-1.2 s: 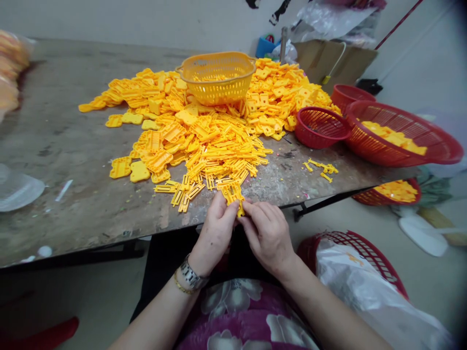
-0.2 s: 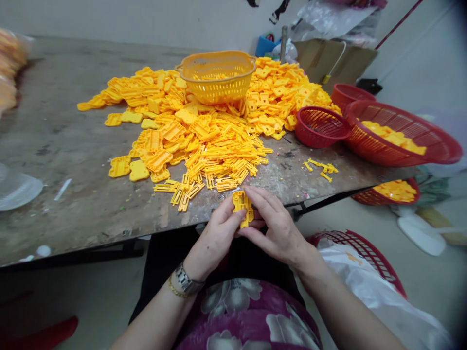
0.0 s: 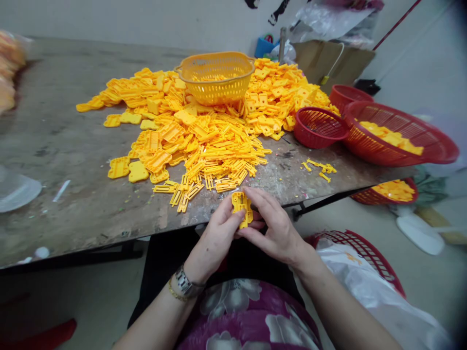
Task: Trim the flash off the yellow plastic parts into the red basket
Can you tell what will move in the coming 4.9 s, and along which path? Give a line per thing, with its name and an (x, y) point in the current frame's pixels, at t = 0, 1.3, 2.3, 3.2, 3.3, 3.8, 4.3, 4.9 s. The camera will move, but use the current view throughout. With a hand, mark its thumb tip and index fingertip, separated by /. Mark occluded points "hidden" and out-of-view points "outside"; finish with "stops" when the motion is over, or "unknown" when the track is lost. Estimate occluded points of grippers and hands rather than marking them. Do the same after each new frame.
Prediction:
yellow ribbed plastic part with slotted strip: (242, 207) (236, 195) stops
yellow cover plate with hole: hidden hidden hidden (267, 146) (269, 156) stops
yellow cover plate with hole: hidden hidden (273, 132) (271, 155) (270, 161) (266, 169) stops
left hand: (247, 209)/(250, 191) (244, 200)/(242, 192) stops
right hand: (242, 231)/(244, 191) (287, 174)/(281, 167) (277, 136)/(279, 136) (276, 162)/(277, 163) (274, 168)/(274, 169) (273, 181)/(270, 177) (309, 165)/(308, 165) (308, 166)/(307, 169)

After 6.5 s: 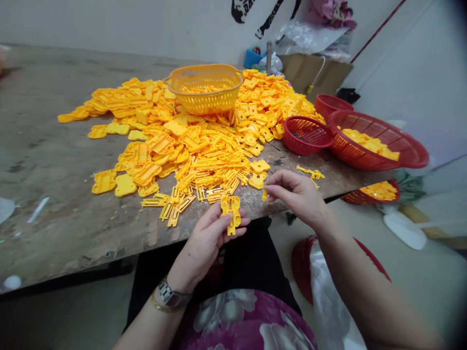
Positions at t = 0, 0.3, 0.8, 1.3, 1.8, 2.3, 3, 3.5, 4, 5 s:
yellow ribbed plastic part with slotted strip: (231, 213) (233, 217) (237, 219) stops
small yellow plastic pin: (265, 194) (245, 208) (238, 211) (236, 214) hidden hidden hidden hidden hidden hidden
left hand: (235, 214)/(239, 205) (238, 216)/(244, 205) (243, 221)/(247, 206) (246, 223)/(247, 207) (244, 221)/(247, 206) (246, 224)/(248, 209) (246, 223)/(247, 210) (245, 223)/(246, 211) (244, 222)/(244, 208) (243, 223)/(241, 200)
right hand: (266, 187)/(268, 188) (250, 197)/(250, 199) (244, 201)/(246, 203) (243, 205)/(244, 209) (242, 206)/(244, 210) (245, 204)/(246, 210) (242, 209)/(243, 213) (243, 209)/(242, 213) (243, 210)/(239, 205) (241, 214)/(238, 214)

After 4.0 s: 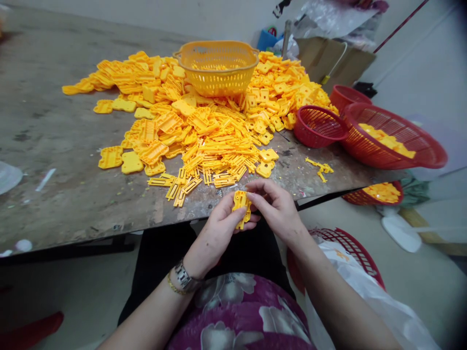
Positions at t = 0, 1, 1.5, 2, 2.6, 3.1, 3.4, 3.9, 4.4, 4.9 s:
yellow ribbed plastic part with slotted strip: (242, 207) (244, 204) (245, 208) (245, 206) (243, 207) (243, 206) (243, 206) (241, 204) (239, 198) (234, 197)
yellow cover plate with hole: (269, 155) (269, 155) (269, 155) (269, 155) (269, 155) (269, 155) (269, 153) (272, 151) (264, 162) (245, 190)
left hand: (251, 207)/(251, 193) (250, 208)/(249, 185) (250, 208)/(251, 187) (241, 205)/(251, 191) (239, 204)/(250, 194) (238, 205)/(244, 199) (239, 206)/(243, 198) (238, 204)/(241, 194) (237, 200)/(241, 187) (234, 197)/(236, 177)
right hand: (250, 195)/(246, 190) (248, 198)/(246, 199) (248, 200)/(243, 198) (248, 195)/(243, 191) (252, 191)/(246, 190) (278, 163)/(270, 151) (277, 156)/(264, 146) (278, 155)/(267, 144) (269, 176)/(266, 156) (249, 206)/(248, 181)

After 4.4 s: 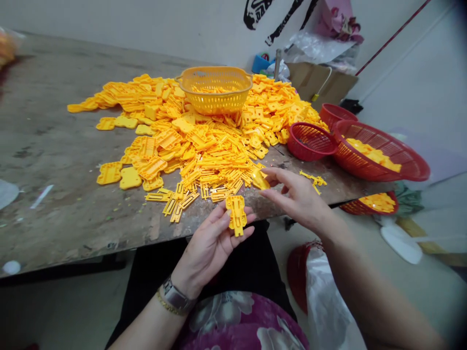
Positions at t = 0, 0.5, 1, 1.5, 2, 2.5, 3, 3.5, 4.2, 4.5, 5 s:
yellow cover plate with hole: (259, 178) (241, 207) (242, 208) (245, 210) (262, 206) (257, 207) (260, 205) (259, 203) (262, 201) stops
left hand: (234, 215)/(238, 202) (231, 213)/(233, 192) (230, 213)/(232, 194) (231, 213)/(232, 193) (226, 214)/(230, 198) (227, 214)/(231, 200) (228, 214)/(231, 200) (228, 215)/(233, 201) stops
right hand: (264, 191)/(262, 171) (246, 222)/(245, 197) (245, 223)/(246, 199) (247, 223)/(249, 199) (274, 210)/(261, 188) (271, 208)/(252, 193) (257, 209)/(253, 200) (263, 210)/(260, 197) (260, 207)/(261, 192) (264, 208)/(262, 193) (264, 207)/(264, 190)

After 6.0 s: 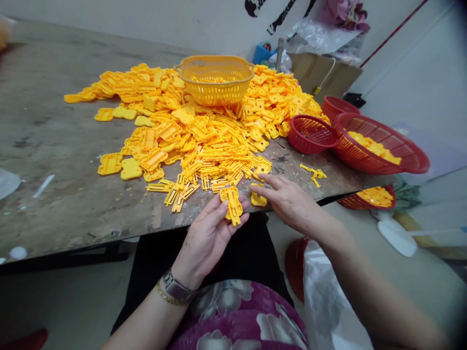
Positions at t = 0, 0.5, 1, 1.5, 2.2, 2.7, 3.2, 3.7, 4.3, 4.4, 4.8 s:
yellow cover plate with hole: (258, 196) (256, 195) (248, 198) (238, 201) (237, 201) (253, 202) (253, 199) (254, 197) (252, 195) (253, 192) (257, 189)
left hand: (230, 204)/(234, 192) (229, 204)/(234, 192) (229, 202)/(233, 186) (229, 203)/(233, 184) (227, 201)/(235, 186) (233, 205)/(234, 191) (234, 207)/(235, 192) (235, 208)/(236, 193) (237, 211)/(240, 197) (236, 211)/(239, 197) (228, 207)/(235, 199)
right hand: (271, 196)/(251, 188) (263, 199)/(260, 197) (255, 209)/(252, 192) (243, 215)/(243, 195) (240, 215)/(242, 195) (262, 213)/(254, 191) (263, 205)/(258, 192) (266, 201)/(261, 188) (264, 194)/(257, 183) (264, 192)/(257, 181) (268, 188)/(263, 178)

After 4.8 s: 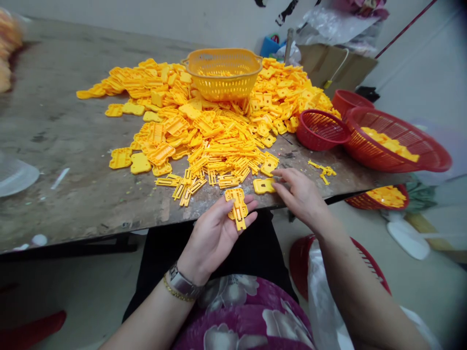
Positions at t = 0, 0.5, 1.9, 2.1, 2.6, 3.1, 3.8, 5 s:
left hand: (236, 202)/(242, 194) (240, 202)/(246, 183) (243, 206)/(251, 190) (244, 208)/(252, 192) (245, 208)/(252, 193) (247, 208)/(252, 191) (246, 208)/(252, 195) (243, 207)/(252, 203)
right hand: (276, 184)/(270, 174) (243, 240)/(238, 189) (245, 229)/(241, 190) (245, 230)/(242, 190) (246, 229)/(242, 190) (246, 225)/(242, 189) (252, 210)/(245, 201) (250, 213)/(243, 203)

